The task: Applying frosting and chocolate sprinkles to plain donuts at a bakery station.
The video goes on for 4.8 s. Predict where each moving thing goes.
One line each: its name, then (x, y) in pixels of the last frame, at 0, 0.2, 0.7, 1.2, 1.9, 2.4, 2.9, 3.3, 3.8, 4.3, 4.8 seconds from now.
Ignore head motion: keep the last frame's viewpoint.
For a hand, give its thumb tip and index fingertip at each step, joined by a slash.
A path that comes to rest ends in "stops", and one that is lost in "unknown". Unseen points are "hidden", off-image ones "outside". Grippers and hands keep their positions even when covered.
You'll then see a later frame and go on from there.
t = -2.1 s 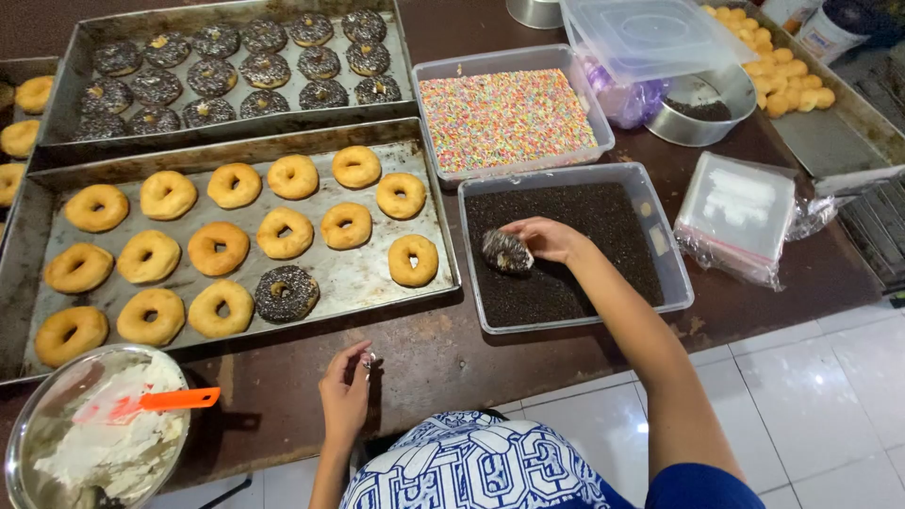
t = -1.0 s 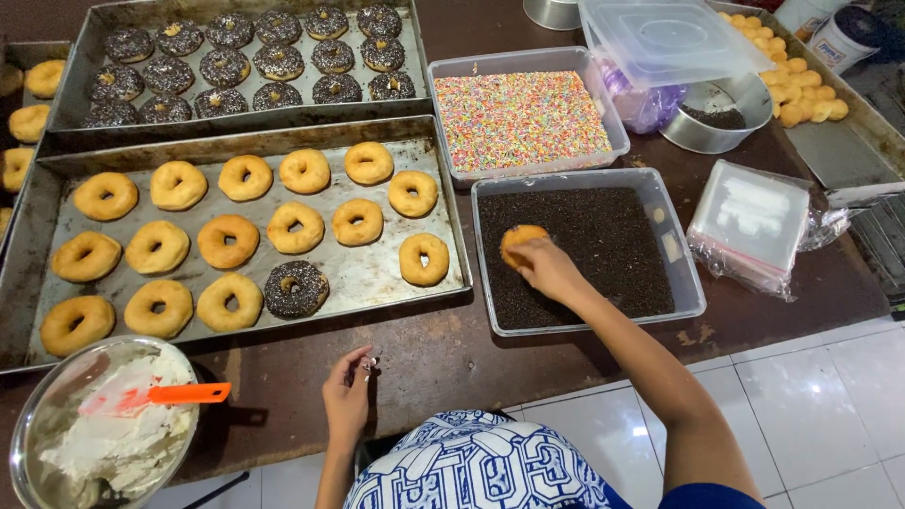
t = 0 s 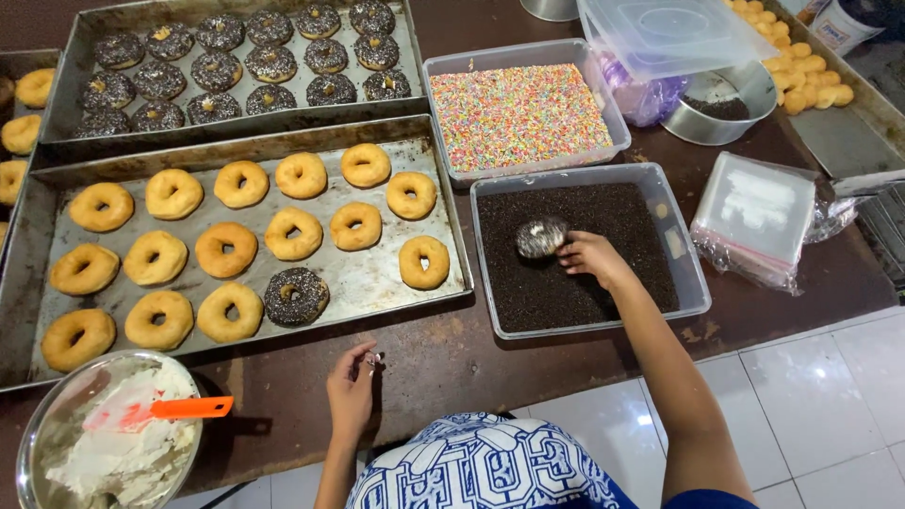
chocolate sprinkle donut: (540, 238) (541, 253) (541, 253) (541, 253) (541, 253) (525, 251) (545, 258) (545, 260) (538, 264) (550, 258) (400, 260)
left hand: (369, 358)/(373, 345) (371, 359)/(373, 347) (365, 359)/(368, 346) (362, 368)/(365, 356) (359, 372)/(363, 358) (358, 370)/(361, 357) (360, 371)/(362, 357) (362, 372)/(364, 359) (361, 375)/(364, 360) (329, 391)/(334, 376) (277, 435)/(280, 415)
right hand: (569, 245)/(559, 233) (561, 279)/(584, 258) (570, 276)/(569, 257) (562, 232)/(562, 220) (560, 221)/(572, 240) (554, 231)/(540, 231) (561, 262)/(550, 255) (566, 256)/(569, 250) (540, 290)/(529, 274) (563, 251)/(561, 236) (428, 243)/(420, 230)

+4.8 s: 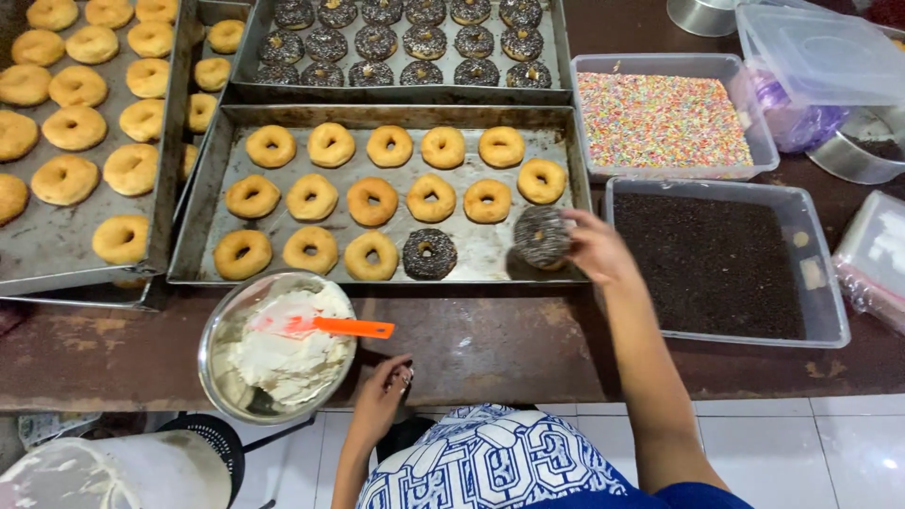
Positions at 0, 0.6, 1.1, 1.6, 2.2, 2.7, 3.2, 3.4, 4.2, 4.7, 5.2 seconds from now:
chocolate sprinkle donut: (543, 236) (492, 259) stops
golden ring donut: (545, 249) (545, 249) (545, 253) (307, 331) (185, 382) (187, 385) (246, 345) (246, 350) (233, 345) (223, 343) (138, 374)
orange-handled spatula: (322, 325) (322, 325) (322, 325) (322, 325) (309, 321) (365, 323) (349, 365) (383, 350) (351, 374) (333, 386) (286, 357)
left hand: (406, 375)/(409, 359) (347, 412)/(359, 395) (218, 405)/(228, 369) (298, 350)/(293, 320) (132, 420)/(143, 379) (135, 431)/(144, 387) (183, 377)/(217, 336) (175, 386)/(215, 342) (193, 393)/(200, 335) (177, 381)/(192, 338) (83, 426)/(90, 370)
right hand: (567, 226)/(558, 213) (541, 230)/(530, 215) (546, 251)/(566, 240) (303, 342)/(314, 301) (337, 327)/(325, 314) (420, 327)/(403, 312) (390, 389)/(378, 372) (429, 383)/(419, 367) (417, 388)/(401, 371) (389, 407)/(377, 382) (332, 357)/(314, 344)

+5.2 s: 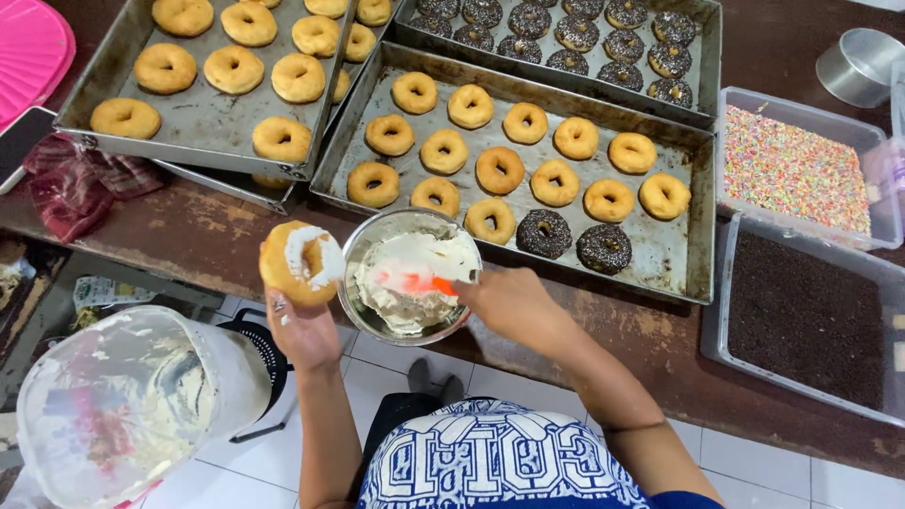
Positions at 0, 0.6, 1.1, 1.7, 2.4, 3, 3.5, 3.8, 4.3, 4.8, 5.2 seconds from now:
golden ring donut: (301, 263) (356, 243) (368, 237) (354, 254) (357, 260) (362, 265) (381, 270) (378, 259) (381, 241) (378, 236) (354, 235)
orange-handled spatula: (436, 284) (460, 297) (466, 300) (476, 266) (481, 284) (474, 294) (468, 283) (462, 279) (443, 298) (469, 292) (467, 310)
left hand: (272, 293)/(270, 247) (328, 266)/(343, 232) (324, 256)/(353, 230) (303, 258)/(337, 224) (305, 261)/(342, 228) (310, 261)/(353, 227) (333, 270)/(367, 251) (339, 262)/(369, 225) (357, 256)/(365, 218) (373, 262)/(352, 218) (333, 256)/(320, 216)
right hand: (477, 296)/(458, 281) (505, 326)/(499, 302) (498, 334)/(501, 316) (500, 312)/(502, 302) (502, 332)/(507, 322) (500, 338)/(502, 317) (493, 323)/(494, 304) (486, 322)/(485, 301) (471, 342)/(470, 320) (500, 334)/(497, 314) (493, 350)/(493, 330)

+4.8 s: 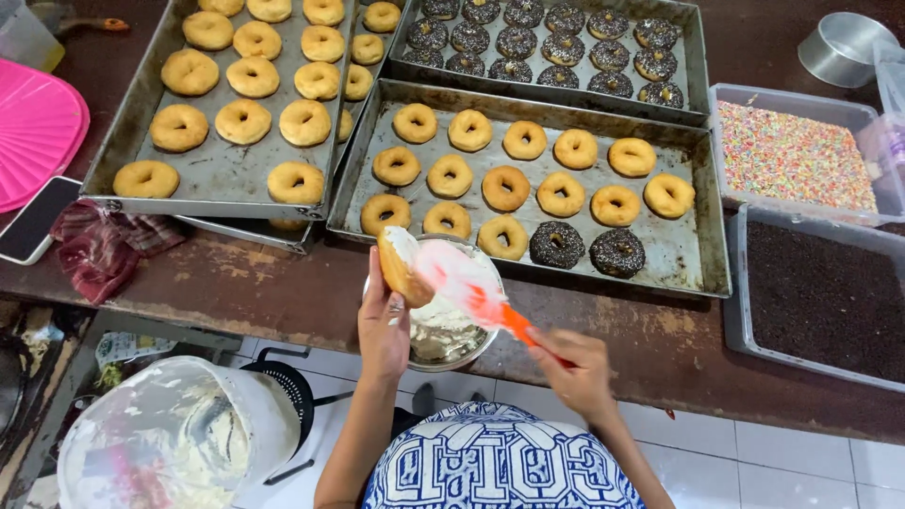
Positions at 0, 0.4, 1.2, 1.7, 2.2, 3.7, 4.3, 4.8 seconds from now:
golden ring donut: (404, 266) (382, 267) (389, 283) (400, 286) (402, 287) (397, 289) (404, 300) (393, 290)
orange-handled spatula: (498, 311) (497, 329) (512, 314) (508, 307) (493, 311) (527, 307) (523, 290) (508, 304)
left hand: (402, 291)/(377, 251) (365, 291)/(347, 252) (348, 301)/(370, 268) (351, 295)/(384, 267) (361, 293)/(386, 258) (359, 300)/(383, 269) (365, 303)/(397, 275) (349, 292)/(381, 260)
right hand: (533, 350)/(529, 331) (527, 366)/(526, 347) (527, 349)/(533, 340) (526, 346)/(530, 331) (522, 351)/(523, 334) (550, 347)/(551, 335) (541, 328)/(544, 317) (533, 340)/(535, 330)

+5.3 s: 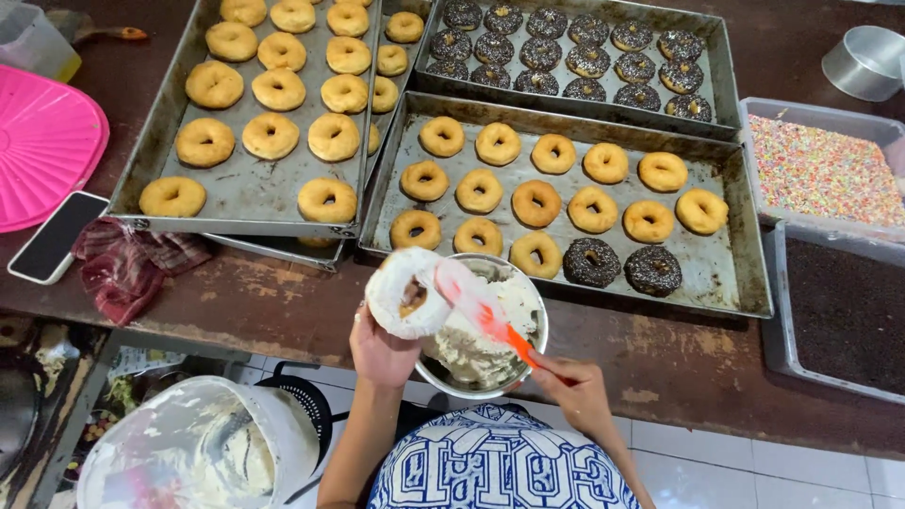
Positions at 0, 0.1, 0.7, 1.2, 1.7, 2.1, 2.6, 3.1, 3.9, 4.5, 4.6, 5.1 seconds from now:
golden ring donut: (410, 293) (392, 280) (384, 284) (397, 272) (398, 269) (391, 288) (373, 284) (372, 292) (415, 292) (424, 317) (424, 322) (426, 331)
orange-handled spatula: (502, 328) (504, 335) (479, 292) (466, 317) (448, 326) (516, 303) (505, 310) (494, 329) (513, 308) (569, 314) (571, 311) (511, 298)
left hand: (368, 297)/(396, 265) (348, 291)/(372, 260) (348, 297)/(370, 253) (367, 281)/(381, 242) (365, 290)/(385, 269) (343, 289)/(376, 264) (328, 292)/(357, 264) (330, 296)/(359, 266) (381, 303)/(399, 270) (387, 330)/(408, 293) (377, 334)/(400, 296) (381, 344)/(406, 299)
right hand: (536, 375)/(533, 353) (542, 377)/(534, 360) (505, 333)/(504, 314) (505, 358)/(500, 339) (488, 363)/(484, 349) (545, 343)/(546, 325) (539, 351)/(536, 331) (537, 363)/(534, 346) (550, 350)/(547, 329) (606, 352)/(603, 337) (603, 345)/(601, 329) (544, 301)/(545, 303)

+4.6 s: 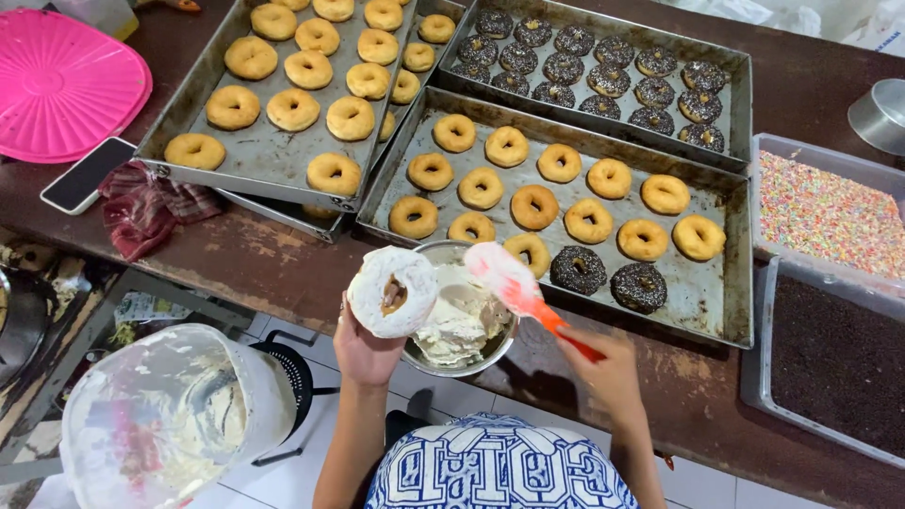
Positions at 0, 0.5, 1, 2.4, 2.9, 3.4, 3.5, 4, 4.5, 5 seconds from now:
golden ring donut: (393, 293) (394, 303) (445, 297) outside outside (858, 364) (840, 357) (785, 337) (812, 313) (810, 312)
orange-handled spatula: (537, 307) (484, 287) (508, 280) stops
left hand: (346, 296)/(375, 265) (348, 305)/(381, 270) (399, 288)/(438, 273) (646, 369)/(656, 354) (619, 362)/(624, 348) (619, 362)/(625, 350) (622, 362)/(629, 351) (598, 362)/(605, 348) (586, 358)/(594, 343) (586, 356)/(595, 342)
right hand: (562, 344)/(563, 328) (512, 293)/(515, 297) (489, 320)/(481, 303) outside (887, 349)/(899, 326) (848, 378)/(849, 353) (833, 374)/(832, 348) (786, 344)/(768, 322) (855, 320)/(841, 314) (797, 324)/(809, 306)

